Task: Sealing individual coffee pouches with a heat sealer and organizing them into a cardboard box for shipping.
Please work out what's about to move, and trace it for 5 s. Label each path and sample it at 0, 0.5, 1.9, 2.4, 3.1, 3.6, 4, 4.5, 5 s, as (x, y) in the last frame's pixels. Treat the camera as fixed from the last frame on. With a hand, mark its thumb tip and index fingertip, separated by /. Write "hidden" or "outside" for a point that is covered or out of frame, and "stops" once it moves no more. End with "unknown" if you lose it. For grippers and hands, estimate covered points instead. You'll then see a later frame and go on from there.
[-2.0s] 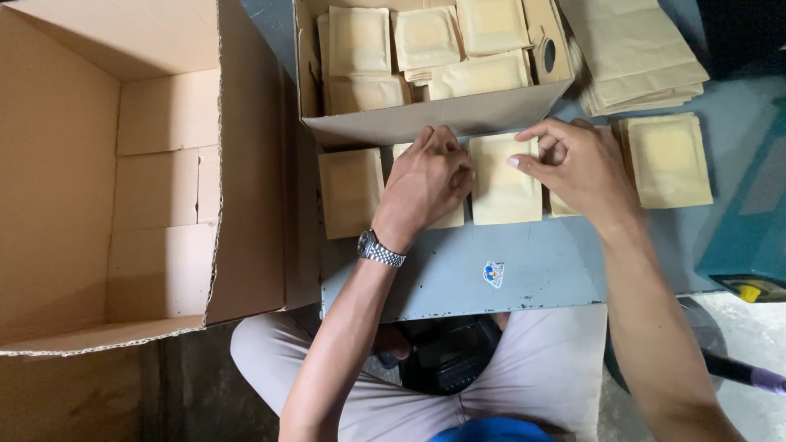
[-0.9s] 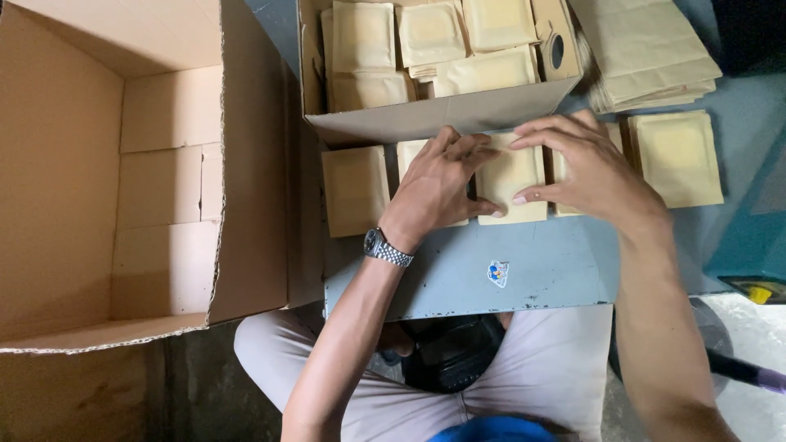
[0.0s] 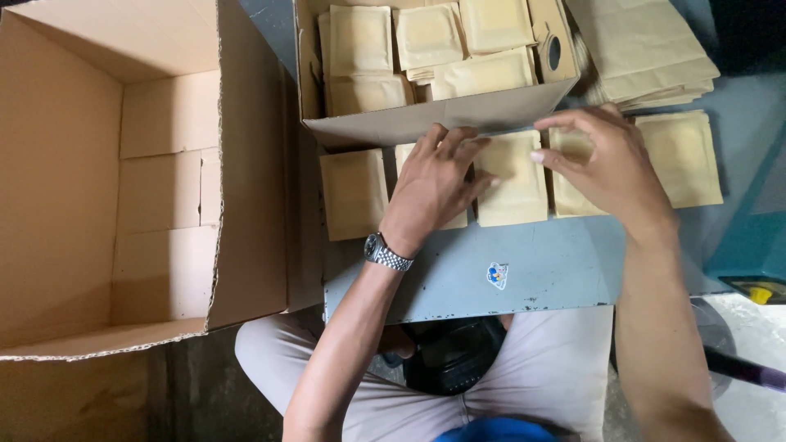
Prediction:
kraft paper coffee pouch: (484, 74) (484, 74) (484, 74) (484, 74) (484, 74) (484, 74) (484, 74) (456, 75) (459, 74)
left hand: (494, 179)/(486, 138) (495, 176)/(476, 174) (520, 213)/(523, 159) (519, 210)/(524, 159) (517, 177)/(492, 149) (421, 122)/(417, 95) (413, 131)/(413, 104) (412, 134)/(409, 107) (412, 134)/(410, 112)
right hand: (537, 161)/(539, 129) (548, 131)/(562, 154) (556, 155)/(571, 139) (532, 178)/(541, 156) (536, 164)/(536, 144) (545, 132)/(550, 116) (492, 70)/(488, 54) (480, 89)/(469, 68) (484, 94)/(468, 68)

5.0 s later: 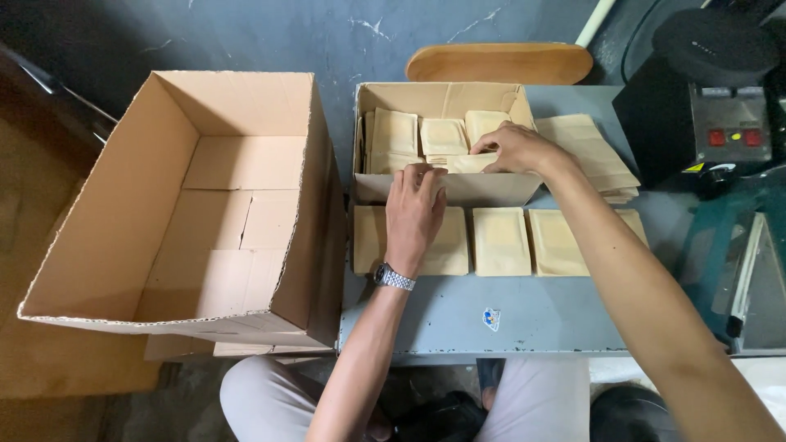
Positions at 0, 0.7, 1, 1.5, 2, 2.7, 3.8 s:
kraft paper coffee pouch: (467, 163) (479, 123) (459, 139) (467, 167) (473, 191) (467, 198) (474, 200)
left hand: (437, 192)/(441, 175) (445, 174)/(432, 156) (432, 168)/(423, 151) (429, 172)/(436, 176) (440, 179)/(447, 189) (430, 177)/(437, 187) (440, 184)/(442, 184)
right hand: (487, 175)/(476, 158) (490, 110)/(490, 106) (472, 152)/(480, 134) (495, 157)/(491, 160) (513, 164)/(507, 181) (504, 169)/(497, 186) (511, 167)/(505, 190)

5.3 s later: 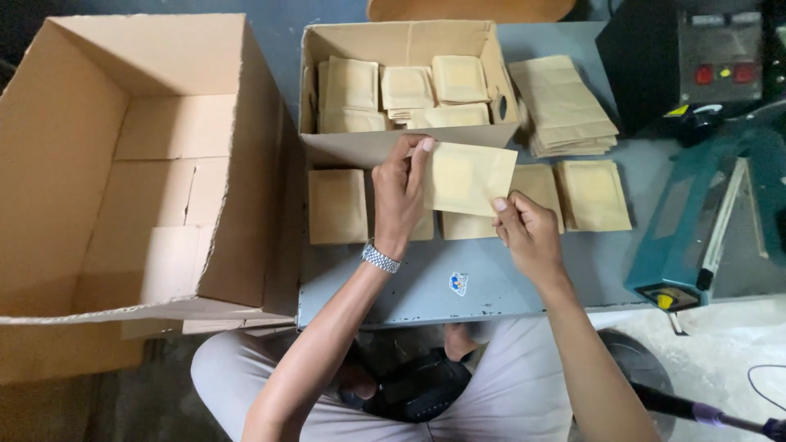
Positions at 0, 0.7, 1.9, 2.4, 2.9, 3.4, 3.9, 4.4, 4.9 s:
kraft paper coffee pouch: (469, 178) (591, 194) (691, 207) (695, 203) (709, 198) (716, 196) (712, 194) (703, 196) (701, 196)
left hand: (421, 143)/(430, 148) (577, 175)/(568, 178) (684, 187)/(656, 164) (691, 186)/(657, 158) (669, 185)/(683, 154) (667, 205)/(681, 176) (657, 203)/(681, 177) (640, 208)/(675, 172) (643, 211)/(677, 173)
right hand: (499, 199)/(498, 229) outside/(782, 283) (767, 270)/(776, 268) (764, 262)/(773, 268) (760, 270)/(764, 271) outside/(765, 271) (779, 290)/(764, 271) (772, 286)/(762, 272) (773, 287)/(763, 272)

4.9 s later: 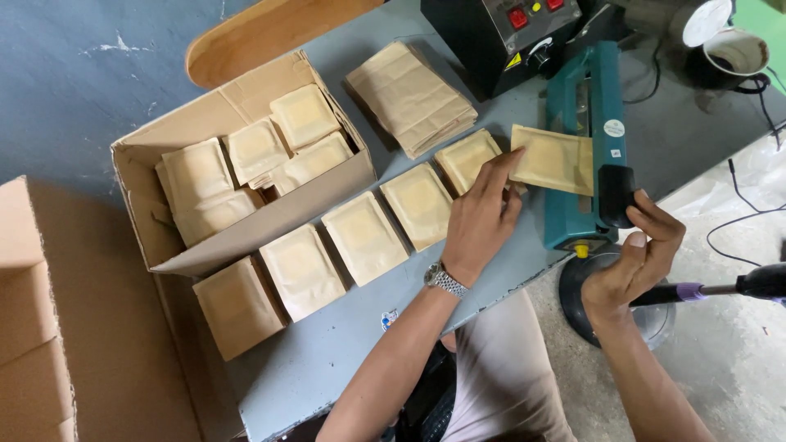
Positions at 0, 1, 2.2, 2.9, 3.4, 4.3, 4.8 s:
left hand: (512, 191)/(521, 147) (515, 188)/(528, 159) (519, 138)/(521, 152) (534, 130)/(529, 139) (522, 147)/(510, 115) (528, 159)/(520, 122) (525, 159)/(518, 123)
right hand: (642, 234)/(633, 216) (640, 238)/(635, 218) (700, 213)/(678, 182) (621, 211)/(641, 214) stops

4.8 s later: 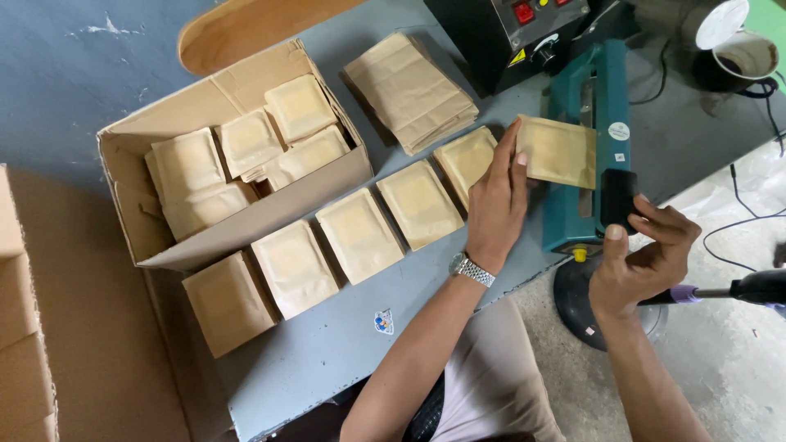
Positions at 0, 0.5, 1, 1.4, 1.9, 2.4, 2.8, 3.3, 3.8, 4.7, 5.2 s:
kraft paper coffee pouch: (558, 152) (557, 153) (556, 153) (557, 153) (555, 153) (555, 154) (553, 156) (546, 153) (454, 146) (269, 216) (287, 228)
teal heat sealer with lever arm: (602, 149) (605, 147) (606, 147) (607, 146) (607, 146) (607, 146) (606, 147) (609, 146) (589, 159) stops
left hand: (523, 161)/(517, 122) (522, 161)/(516, 123) (520, 165)/(513, 124) (520, 164)/(514, 124) (520, 165)/(514, 124) (519, 165)/(512, 125) (525, 165)/(512, 126) (513, 163)/(495, 129) (431, 196)/(399, 173) (230, 217)/(239, 215) (245, 206)/(252, 216)
right hand: (620, 224)/(635, 220) (617, 222)/(633, 220) (618, 224)/(636, 221) (616, 224)/(636, 218) (615, 223)/(636, 219) (616, 226)/(637, 218) (616, 226)/(635, 220) (655, 228)/(668, 203) (565, 223)/(612, 196) (247, 200)/(280, 208) (259, 202)/(270, 196)

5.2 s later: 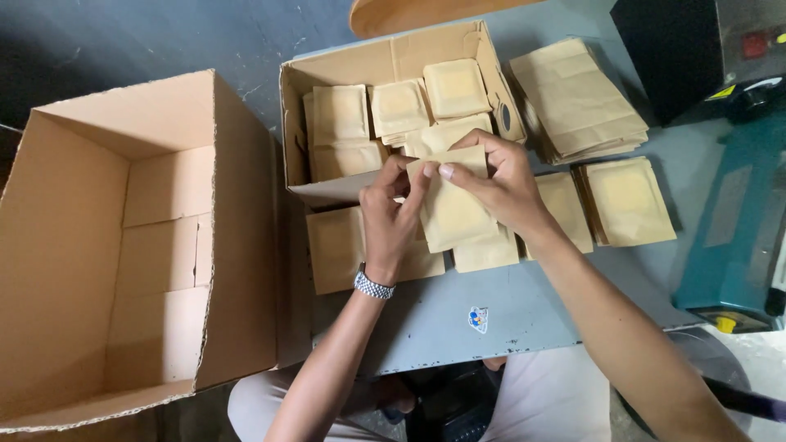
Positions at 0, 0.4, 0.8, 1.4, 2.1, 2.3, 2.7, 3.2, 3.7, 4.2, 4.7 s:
kraft paper coffee pouch: (453, 199) (449, 202) (446, 205) (442, 205) (438, 199) (438, 199) (443, 214) (440, 200) (437, 205) (437, 235) (426, 213)
left hand: (424, 167)/(423, 178) (411, 173)/(411, 189) (409, 177)/(410, 186) (408, 179)/(411, 183) (400, 177)/(408, 196) (399, 179)/(409, 196) (417, 186)/(421, 195) (405, 180)/(410, 194) (391, 174)/(405, 194) (410, 180)/(440, 187) (409, 184)/(408, 192)
right hand: (439, 166)/(448, 164) (452, 168)/(458, 166) (452, 170)/(458, 174) (454, 169)/(458, 173) (459, 153)/(464, 169) (461, 150)/(462, 167) (432, 183)/(440, 179) (461, 155)/(468, 172) (471, 165)/(454, 141) (456, 203)/(458, 198) (447, 190)/(454, 183)

